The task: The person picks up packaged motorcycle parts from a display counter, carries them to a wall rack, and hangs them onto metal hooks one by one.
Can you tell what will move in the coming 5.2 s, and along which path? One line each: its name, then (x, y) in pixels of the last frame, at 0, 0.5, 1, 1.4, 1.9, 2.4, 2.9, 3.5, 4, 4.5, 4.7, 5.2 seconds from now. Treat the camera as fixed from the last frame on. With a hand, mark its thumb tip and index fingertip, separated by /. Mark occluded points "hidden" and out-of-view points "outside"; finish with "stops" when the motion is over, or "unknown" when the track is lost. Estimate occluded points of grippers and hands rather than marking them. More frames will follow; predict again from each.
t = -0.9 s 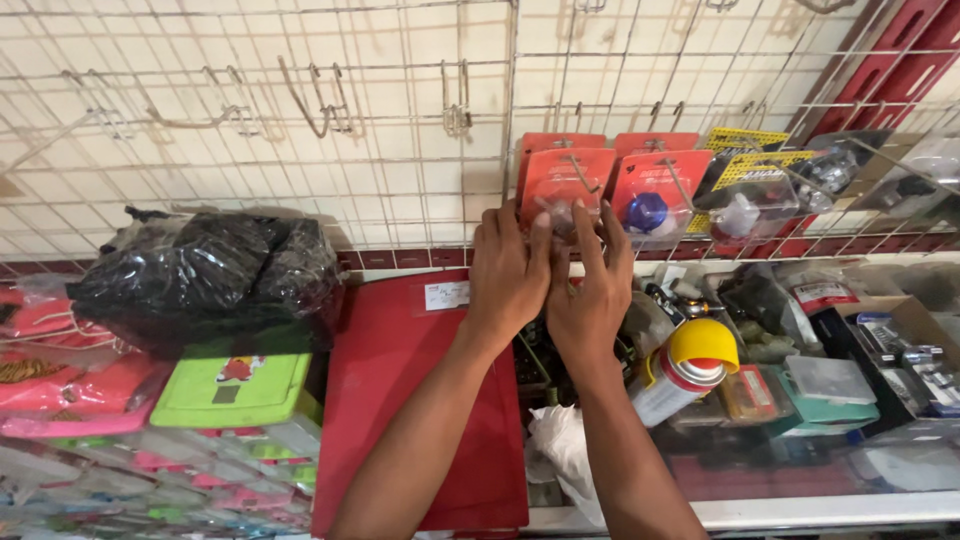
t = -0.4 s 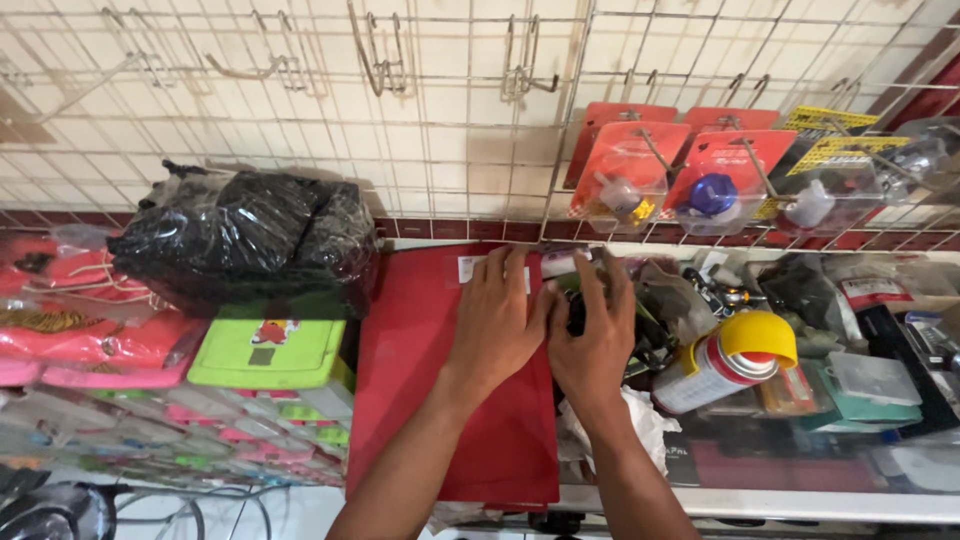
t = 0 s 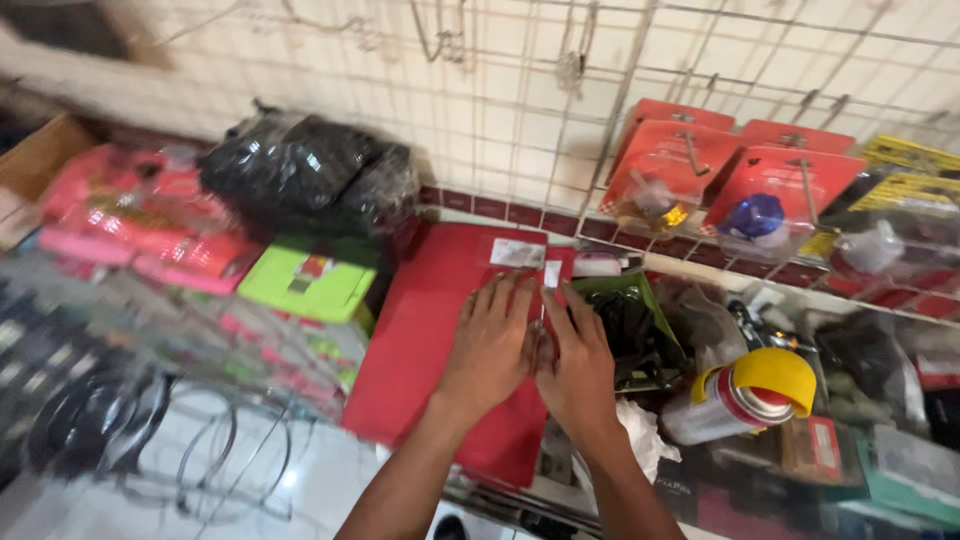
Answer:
left hand: (532, 331)/(529, 278) (508, 473)/(483, 430) outside outside unknown
right hand: (547, 339)/(544, 288) (528, 467)/(510, 419) outside outside unknown

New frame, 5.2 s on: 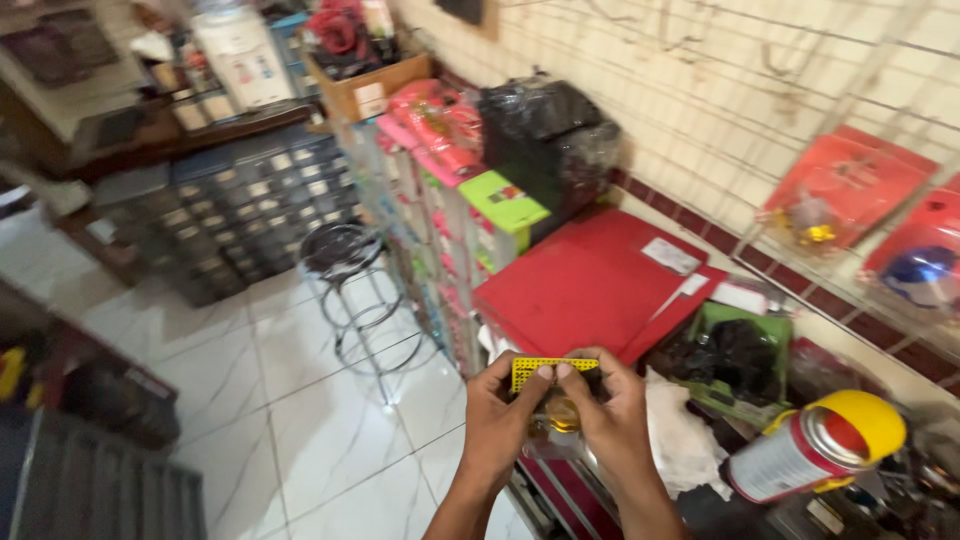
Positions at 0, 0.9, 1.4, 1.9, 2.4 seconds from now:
yellow carded blister pack with gold part: (554, 401) (738, 98) (733, 91) (750, 107) (759, 87)
left hand: (547, 367)/(552, 372) (752, 38)/(766, 41) (757, 36)/(766, 48) (765, 64)/(775, 65) (763, 61)/(747, 47)
right hand: (562, 369)/(561, 365) (793, 48)/(788, 53) (787, 47)/(781, 41) (791, 87)/(837, 68) (722, 135)/(765, 81)

